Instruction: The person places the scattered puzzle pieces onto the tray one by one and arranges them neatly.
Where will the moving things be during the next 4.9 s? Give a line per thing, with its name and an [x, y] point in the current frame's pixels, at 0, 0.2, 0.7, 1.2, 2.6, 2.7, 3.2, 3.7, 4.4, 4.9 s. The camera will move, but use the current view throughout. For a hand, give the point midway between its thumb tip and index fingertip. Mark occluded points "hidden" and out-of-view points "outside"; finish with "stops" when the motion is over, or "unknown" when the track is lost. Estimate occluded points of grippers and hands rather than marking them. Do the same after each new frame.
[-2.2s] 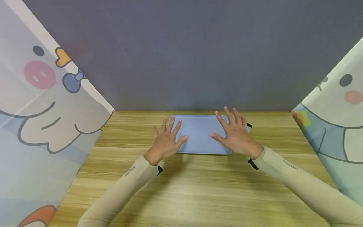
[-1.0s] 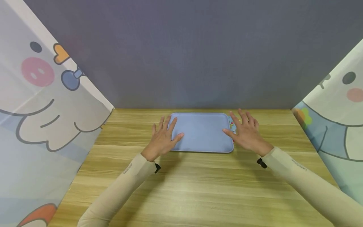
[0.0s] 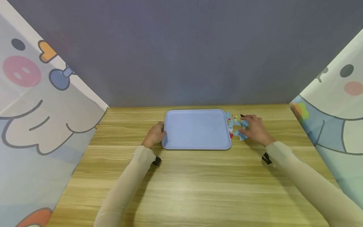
light blue puzzle piece with white patch: [231, 125] [231, 125] [231, 125] [231, 125] [220, 123] [214, 123] [194, 123] [181, 123] [173, 123] [174, 123]
right hand: [243, 125] [237, 126] [233, 127] [232, 127] [221, 125] [216, 125] [196, 125] [181, 124] [173, 123] [174, 121]

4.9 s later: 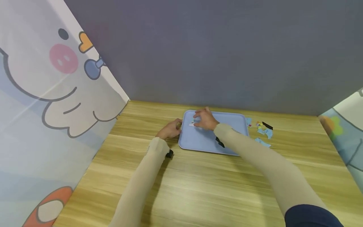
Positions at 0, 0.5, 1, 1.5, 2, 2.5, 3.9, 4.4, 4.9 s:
light blue puzzle piece with small red spot: [249, 122] [249, 122] [249, 122] [249, 122] [249, 122] [250, 125] [252, 130] [254, 124] [235, 124]
right hand: [194, 122] [207, 117] [227, 119] [247, 123] [254, 126] [251, 126] [253, 131] [256, 126] [238, 127]

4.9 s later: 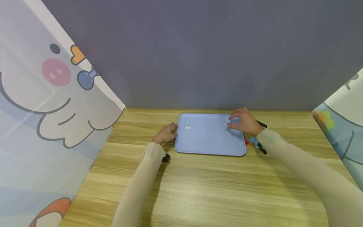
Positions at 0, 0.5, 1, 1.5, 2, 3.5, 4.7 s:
light blue puzzle piece with small red spot: [228, 122] [211, 125] [201, 127] [197, 125] stops
right hand: [231, 124] [213, 128] [202, 129] [197, 127] [202, 126] [251, 122] [255, 127]

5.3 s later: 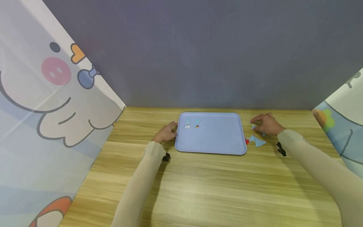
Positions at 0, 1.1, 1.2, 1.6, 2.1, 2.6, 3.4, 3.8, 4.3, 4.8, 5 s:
blue and yellow puzzle piece: [255, 125] [233, 118] [230, 118] [219, 121] [209, 124] stops
right hand: [255, 126] [233, 122] [230, 122] [219, 125] [208, 127] [205, 127] [214, 122] [228, 121] [246, 122] [263, 124] [266, 128]

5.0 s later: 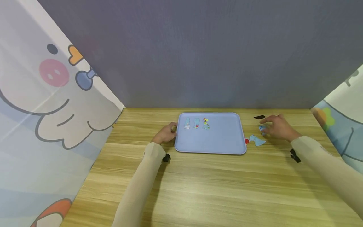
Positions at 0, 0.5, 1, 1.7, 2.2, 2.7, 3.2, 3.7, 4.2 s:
plain light blue puzzle piece: [263, 130] [263, 130] [262, 129] [254, 128] [252, 127] [252, 127] [243, 121] [224, 124] [216, 125]
right hand: [265, 128] [266, 133] [265, 132] [264, 132] [258, 129] [257, 129] [247, 123] [226, 125] [218, 125]

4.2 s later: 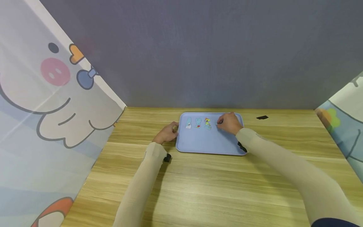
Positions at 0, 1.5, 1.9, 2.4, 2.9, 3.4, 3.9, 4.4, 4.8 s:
blue puzzle piece with red end: [251, 141] [251, 141] [251, 141] [251, 141] [252, 138] [253, 137] [253, 136] [254, 130] [242, 126]
right hand: [219, 125] [230, 124] [241, 124] [252, 135] [250, 141] [254, 138] [253, 139] [254, 133] [243, 129]

